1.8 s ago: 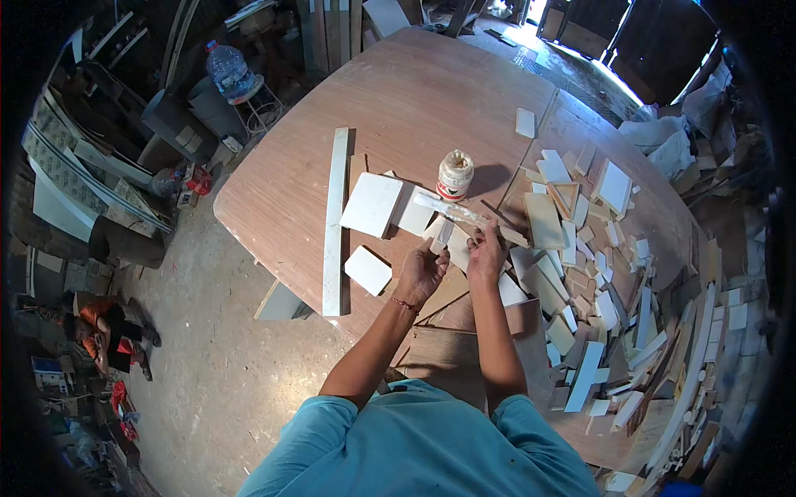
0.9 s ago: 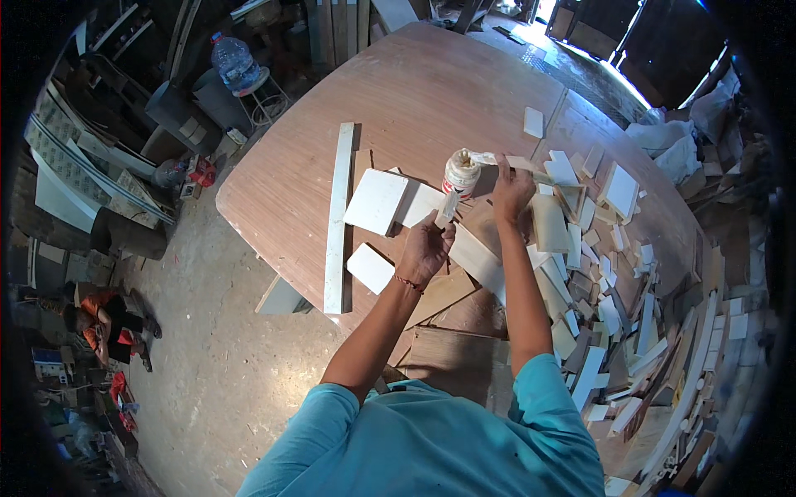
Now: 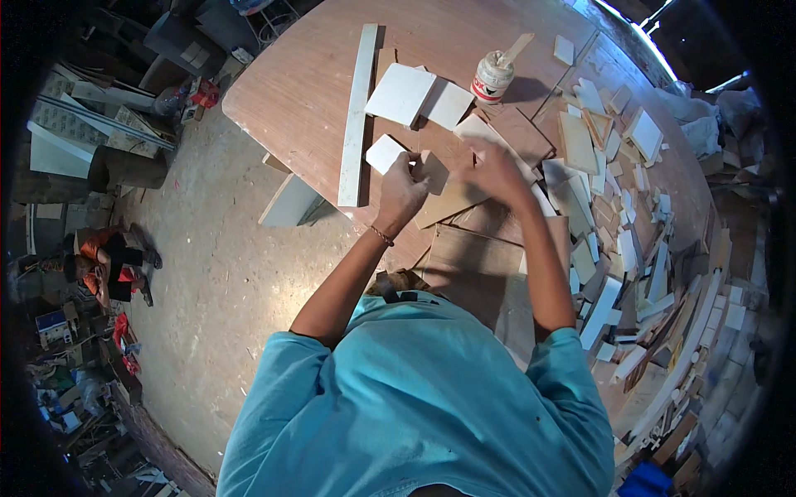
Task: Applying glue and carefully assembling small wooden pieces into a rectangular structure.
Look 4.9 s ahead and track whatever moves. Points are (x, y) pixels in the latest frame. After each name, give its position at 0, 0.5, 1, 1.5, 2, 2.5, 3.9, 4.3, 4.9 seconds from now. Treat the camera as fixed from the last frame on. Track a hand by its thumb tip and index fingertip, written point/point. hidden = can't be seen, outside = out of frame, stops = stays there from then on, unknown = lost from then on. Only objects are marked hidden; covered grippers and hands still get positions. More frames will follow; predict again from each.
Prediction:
small wooden block: (434, 171) (482, 215) (489, 251) (495, 262) (521, 268) (546, 257) (568, 247) (545, 249) (508, 253)
dark-grained wooden plank: (475, 253) (475, 253) (466, 254) (465, 258) (494, 264) (504, 278) (496, 289) (498, 288) (493, 298)
left hand: (427, 177)/(416, 161) (435, 220)/(429, 211) (441, 240)/(431, 234) (433, 236)/(426, 235) (468, 275)/(481, 233) (481, 282)/(485, 261) (486, 273)/(449, 261) (468, 282)/(487, 246) (479, 270)/(464, 218)
right hand: (459, 173)/(466, 141) (468, 233)/(487, 209) (478, 262)/(493, 245) (483, 274)/(502, 253) (512, 281)/(532, 262) (538, 263)/(544, 247) (565, 251)/(565, 237) (543, 253)/(541, 241) (502, 262)/(504, 248)

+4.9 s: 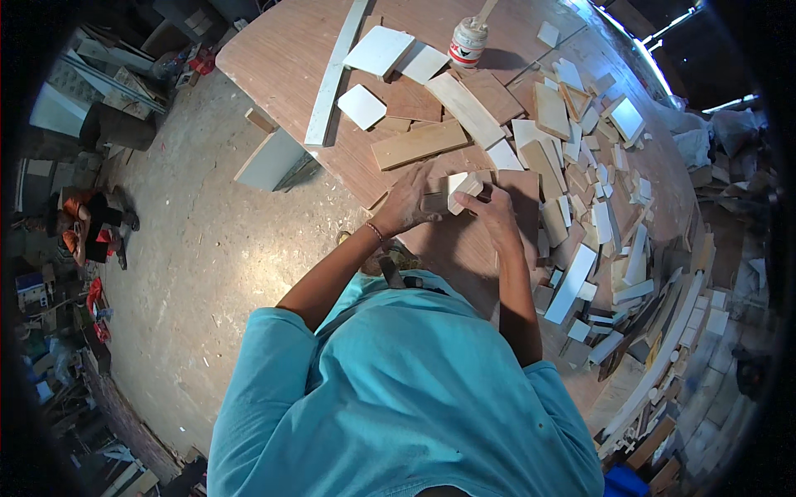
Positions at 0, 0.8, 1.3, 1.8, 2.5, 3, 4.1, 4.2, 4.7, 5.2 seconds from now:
small wooden block: (468, 190) (449, 184) (402, 197) (401, 199) (401, 199) (400, 189) (400, 181) stops
small square wooden block: (455, 186) (375, 229) (397, 255) (399, 256) (398, 255) (399, 249) (397, 243) (397, 244) (398, 241) (391, 235)
dark-grained wooden plank: (438, 199) (393, 198) stops
left hand: (439, 214)/(426, 158) (370, 226)/(361, 203) (398, 244)/(387, 199) (400, 245)/(391, 202) (396, 244)/(392, 203) (401, 239)/(394, 199) (398, 232)/(396, 192) (398, 230)/(394, 193) (398, 230)/(394, 192) (397, 223)/(393, 178)
right hand: (461, 197)/(464, 188) (451, 188)/(449, 178) (400, 214)/(407, 182) (401, 215)/(405, 184) (401, 218)/(403, 183) (433, 215)/(429, 167) (402, 199)/(402, 159) stops

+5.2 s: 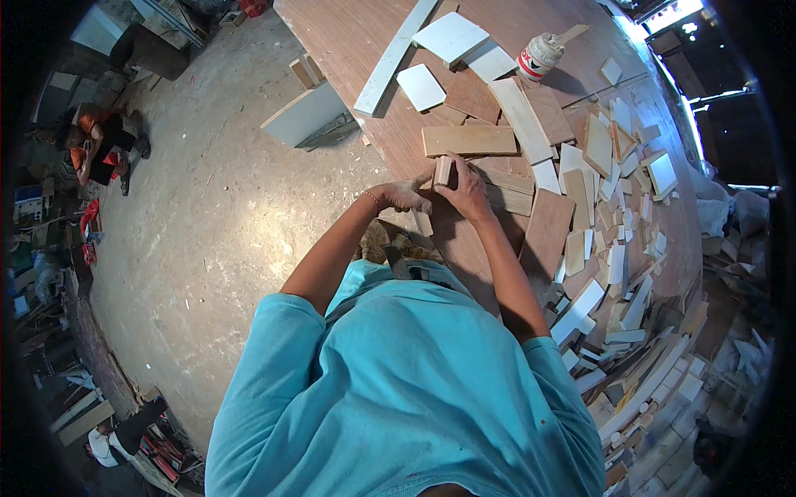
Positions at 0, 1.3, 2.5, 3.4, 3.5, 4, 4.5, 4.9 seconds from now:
small square wooden block: (422, 222) (423, 234) (422, 228) (387, 140) (390, 139) (413, 128) stops
light wooden plank: (469, 140) (469, 140) (469, 140) (459, 140) (462, 141) (491, 132) (504, 127) (511, 143)
left hand: (430, 212)/(434, 166) (424, 221)/(430, 182) (425, 215)/(428, 178) (393, 140)/(365, 119) (392, 140)/(363, 118) (409, 136)/(391, 100) (463, 114)/(460, 99) (471, 117)/(469, 107)
right hand: (439, 189)/(452, 152) (439, 188)/(452, 150) (439, 195)/(454, 150) (494, 150)/(485, 122) (494, 151)/(485, 123) (509, 149)/(515, 135) (534, 140)/(550, 120) (546, 160)/(554, 143)

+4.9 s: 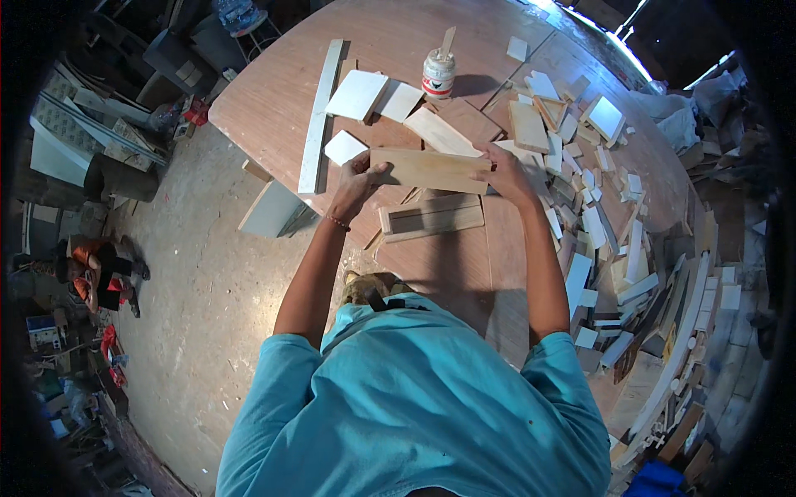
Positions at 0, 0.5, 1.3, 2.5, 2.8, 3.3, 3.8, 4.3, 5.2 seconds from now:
light wooden plank: (430, 170) (431, 192) stops
left hand: (388, 164)/(387, 155) (372, 185)/(368, 181) (384, 216)/(375, 192) (383, 198)/(383, 195) (380, 198)/(385, 200) (380, 198)/(385, 201) (378, 197)/(383, 201) (383, 205)/(382, 204) (383, 202)/(387, 204)
right hand: (471, 170)/(475, 150) (467, 191)/(468, 176) (466, 200)/(465, 185) (474, 199)/(473, 175) (473, 201)/(472, 177) (464, 196)/(468, 178) (465, 194)/(468, 180) (464, 193)/(466, 181) (465, 194)/(474, 172)

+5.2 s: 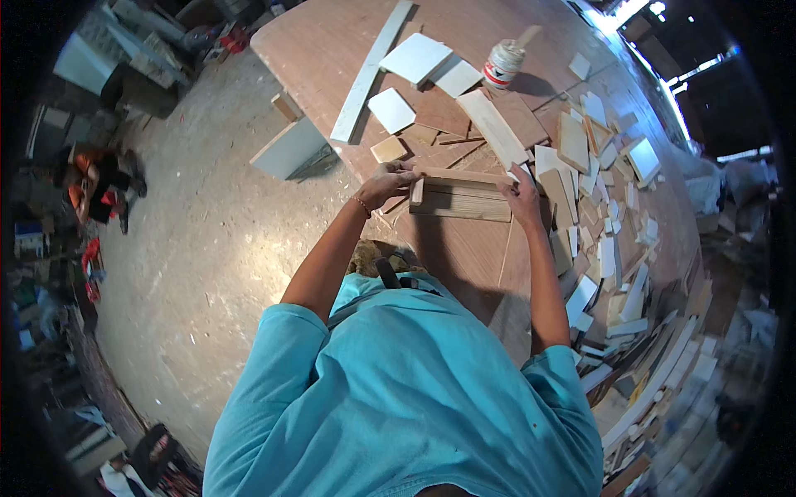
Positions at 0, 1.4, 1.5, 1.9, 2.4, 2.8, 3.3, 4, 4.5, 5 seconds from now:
light wooden plank: (464, 178) (427, 175) (428, 176) (428, 176) (428, 177) (429, 178) (428, 177) (449, 180) (464, 181) (464, 183)
left hand: (415, 170)/(418, 172) (415, 222)/(397, 181) (415, 224)/(397, 182) (412, 223)/(395, 181) (414, 225)/(394, 180) (414, 225)/(394, 180) (412, 224)/(393, 178) (412, 218)/(397, 181) (410, 157)/(412, 161) (422, 166)/(419, 172)
right hand: (497, 185)/(511, 167) (446, 185)/(423, 172) (447, 186)/(424, 173) (448, 188)/(425, 174) (449, 188)/(427, 175) (448, 187)/(428, 175) (446, 186)/(426, 175) (467, 196)/(457, 160) (509, 204)/(507, 174) (502, 197)/(499, 178)

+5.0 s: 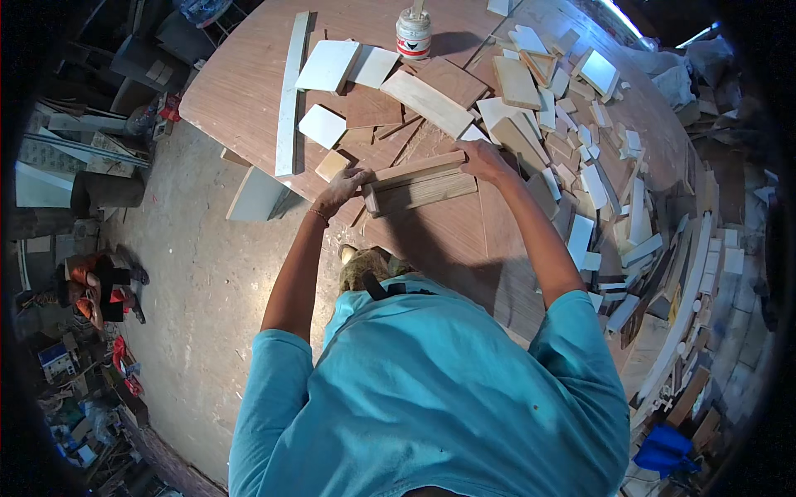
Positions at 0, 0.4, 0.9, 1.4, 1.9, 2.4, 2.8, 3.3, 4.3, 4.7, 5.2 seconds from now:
wooden glue spreader stick: (418, 7) (418, 7) (418, 7) (418, 7) outside outside outside (526, 23) (498, 72) (486, 103) (515, 83)
light wooden plank: (417, 169) (419, 170) (415, 167) (414, 172) (414, 172) (414, 172) (428, 167) (399, 91) (406, 145) (413, 143) (413, 157)
left hand: (370, 169)/(373, 174) (373, 171)/(375, 175) (370, 167)/(372, 169) (403, 107)/(383, 85) (426, 36)/(389, 6) (432, 35)/(398, 7) (428, 170)/(422, 133) (394, 82)/(398, 78) (393, 117)/(418, 128) (402, 121)/(424, 131) (421, 139)/(452, 142)
right hand: (464, 167)/(454, 150) (465, 167)/(458, 148) (469, 163)/(459, 143) (441, 46)/(451, 30) (412, 11)/(429, 13) outside outside (564, 43)/(557, 42) (535, 82)/(533, 83) (528, 108)/(527, 104) (550, 101)/(544, 99)

